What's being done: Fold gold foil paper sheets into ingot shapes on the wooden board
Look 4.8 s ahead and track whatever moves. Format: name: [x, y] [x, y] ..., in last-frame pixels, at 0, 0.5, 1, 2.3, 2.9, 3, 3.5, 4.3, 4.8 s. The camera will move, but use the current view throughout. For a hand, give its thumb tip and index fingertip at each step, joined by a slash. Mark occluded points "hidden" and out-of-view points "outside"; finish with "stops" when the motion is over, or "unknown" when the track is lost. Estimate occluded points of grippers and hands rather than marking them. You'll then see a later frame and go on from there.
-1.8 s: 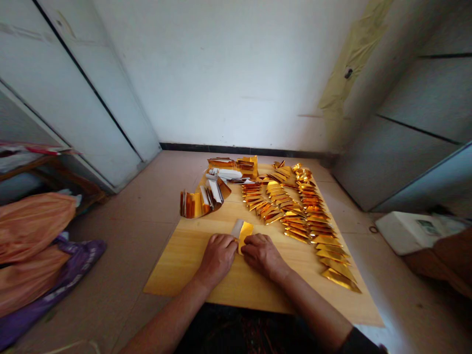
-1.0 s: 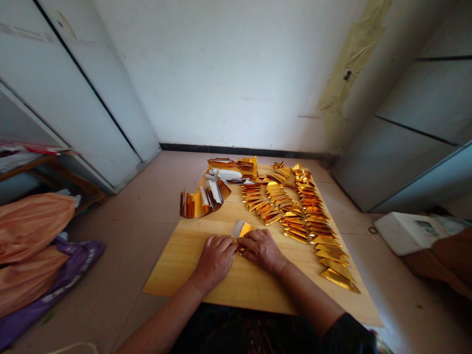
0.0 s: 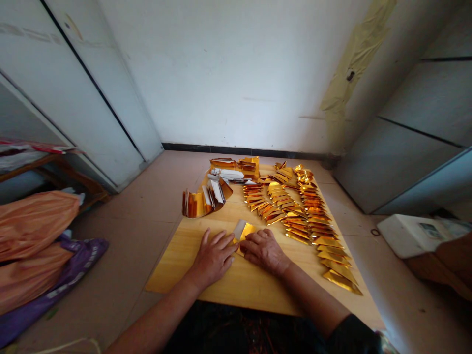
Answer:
left hand: [231, 255]/[240, 246] [226, 264]/[238, 251] [230, 260]/[238, 243] [238, 247]/[238, 247] [230, 256]/[235, 255] [229, 257]/[235, 255] [228, 257]/[236, 253] [229, 260]/[240, 250] [233, 259]/[240, 251]
right hand: [244, 252]/[240, 246] [243, 253]/[238, 244] [242, 253]/[239, 246] [244, 249]/[242, 246] [243, 246]/[243, 247] [242, 244]/[244, 247] [243, 242]/[246, 246] [244, 243]/[246, 246] [247, 238]/[245, 243]

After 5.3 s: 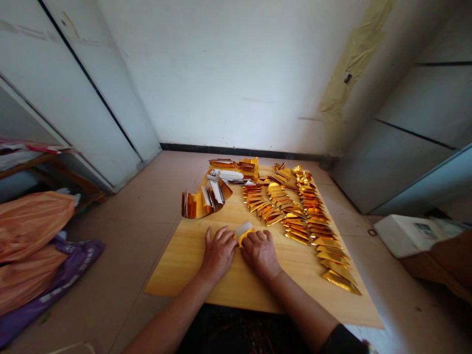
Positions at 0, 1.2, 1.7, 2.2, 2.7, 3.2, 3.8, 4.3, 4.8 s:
left hand: [233, 244]/[238, 246] [235, 248]/[238, 247] [234, 252]/[238, 245] [234, 255]/[241, 245] [232, 257]/[240, 246] [232, 258]/[242, 246] [234, 260]/[242, 248] [236, 259]/[242, 249] [233, 241]/[234, 243]
right hand: [243, 245]/[244, 247] [249, 248]/[251, 251] [251, 243]/[251, 247] [248, 241]/[251, 242] [250, 238]/[252, 242] [250, 240]/[252, 240] [252, 238]/[251, 240] [253, 239]/[249, 236] [241, 250]/[240, 249]

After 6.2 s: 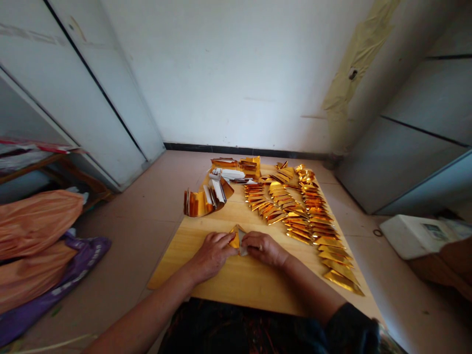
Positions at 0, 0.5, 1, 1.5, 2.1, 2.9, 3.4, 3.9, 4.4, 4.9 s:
left hand: [229, 253]/[239, 251] [226, 254]/[238, 253] [227, 256]/[236, 255] [221, 255]/[236, 251] [225, 257]/[239, 252] [235, 254]/[241, 249] [231, 240]/[234, 244] [226, 238]/[234, 245] [226, 233]/[235, 231] [234, 228]/[235, 233]

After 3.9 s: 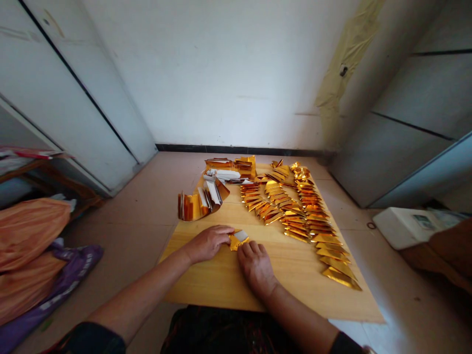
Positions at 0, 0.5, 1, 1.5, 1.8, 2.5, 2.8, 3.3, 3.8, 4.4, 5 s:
left hand: [223, 240]/[232, 247] [223, 236]/[232, 232] [231, 230]/[232, 234] [230, 241]/[232, 241] [234, 245]/[230, 245] [232, 241]/[230, 243] [232, 236]/[232, 237] [230, 233]/[232, 233] [229, 232]/[234, 225] [231, 230]/[236, 230] [236, 237]/[237, 231]
right hand: [241, 255]/[240, 255] [244, 250]/[244, 252] [244, 250]/[244, 252] [244, 245]/[244, 247] [244, 248]/[246, 247] [244, 243]/[246, 244] [248, 237]/[248, 240] [250, 233]/[249, 235] [251, 232]/[251, 233] [249, 235]/[248, 236] [250, 235]/[252, 238]

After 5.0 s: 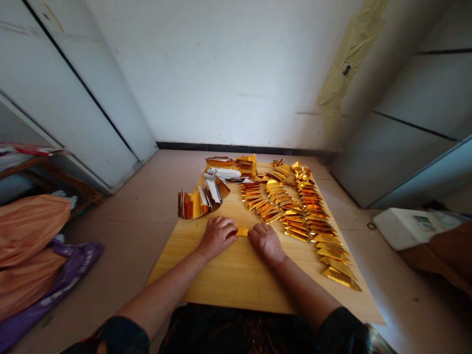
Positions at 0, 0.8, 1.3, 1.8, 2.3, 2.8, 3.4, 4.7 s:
left hand: [235, 236]/[237, 230] [239, 229]/[238, 234] [241, 230]/[237, 239] [243, 233]/[240, 238] [242, 234]/[241, 239] stops
right hand: [250, 234]/[252, 237] [252, 228]/[251, 232] [249, 231]/[250, 232] [248, 231]/[250, 232] [248, 233]/[250, 232] [249, 236]/[252, 236] [248, 237]/[248, 239] [252, 247]/[249, 245]

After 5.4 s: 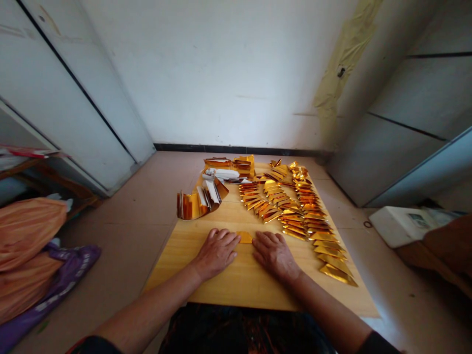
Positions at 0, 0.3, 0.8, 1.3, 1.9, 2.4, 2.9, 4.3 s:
gold foil paper sheet: [246, 237] [241, 237] [239, 237] [241, 237] [241, 236] [239, 234] [241, 234] [237, 230]
left hand: [235, 252]/[242, 238] [236, 253]/[242, 238] [225, 259]/[236, 242] [231, 248]/[237, 242] [232, 235]/[239, 232] [230, 234]/[239, 228] [234, 235]/[237, 235] [231, 231]/[238, 225]
right hand: [255, 251]/[252, 241] [242, 259]/[240, 241] [245, 256]/[241, 242] [248, 253]/[246, 246] [245, 238]/[248, 241] [244, 235]/[245, 238] [249, 232]/[249, 237] [240, 229]/[240, 230]

